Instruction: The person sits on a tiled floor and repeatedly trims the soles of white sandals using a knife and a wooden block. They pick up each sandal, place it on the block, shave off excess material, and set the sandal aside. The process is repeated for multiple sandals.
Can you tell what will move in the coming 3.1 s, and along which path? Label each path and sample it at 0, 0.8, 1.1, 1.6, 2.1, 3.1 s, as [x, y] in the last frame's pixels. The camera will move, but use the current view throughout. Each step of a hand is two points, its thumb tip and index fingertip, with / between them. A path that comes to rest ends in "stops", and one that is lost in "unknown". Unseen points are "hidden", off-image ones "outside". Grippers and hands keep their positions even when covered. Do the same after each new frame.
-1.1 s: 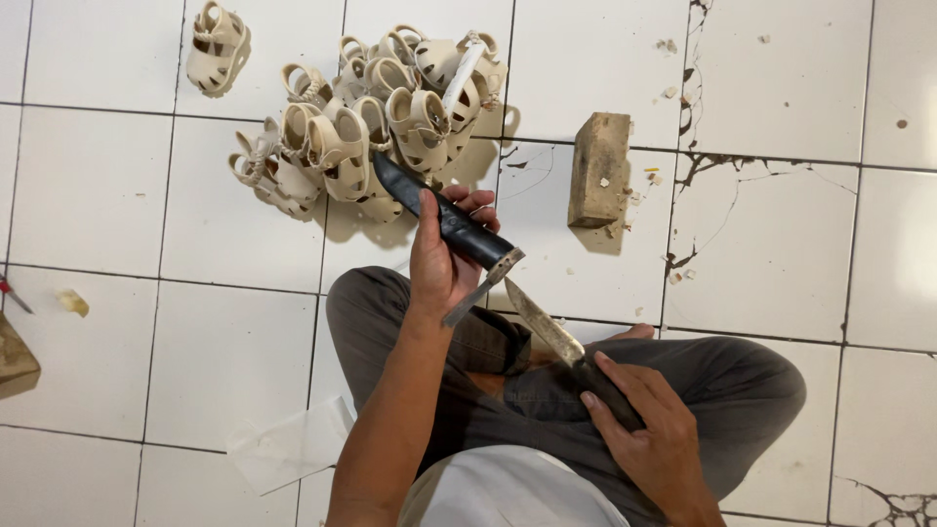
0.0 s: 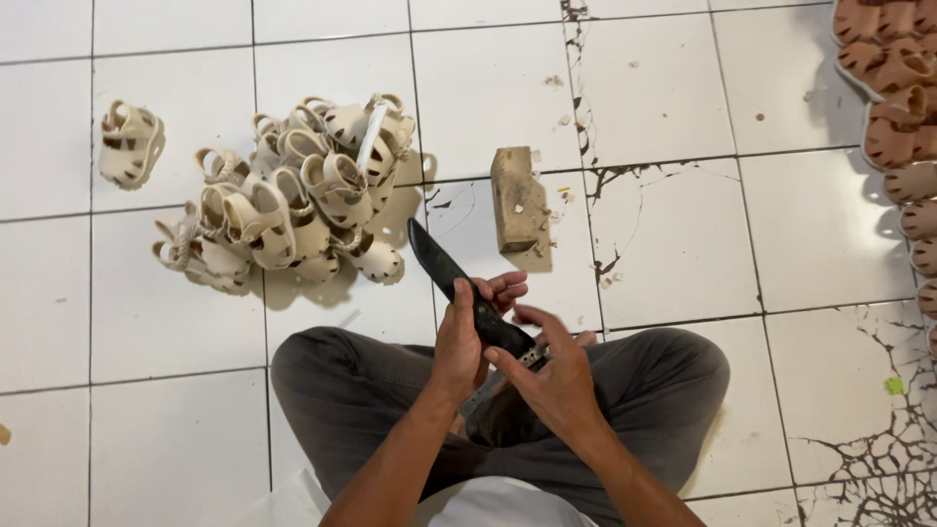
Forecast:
black knife sheath: [468, 294] [519, 327] [534, 347] [618, 373] [771, 243] [562, 137]
knife with dark handle: [536, 356] hidden hidden hidden hidden [593, 181]
left hand: [454, 282]/[488, 297] [515, 308]/[534, 339] [547, 326]/[571, 350] [612, 405]/[603, 401] [545, 266]/[527, 254] [561, 230]/[554, 213]
right hand: [490, 355]/[518, 310] [527, 382]/[548, 356] [545, 396]/[563, 362] [619, 458]/[645, 397] [746, 260]/[770, 237] [661, 176]/[651, 156]

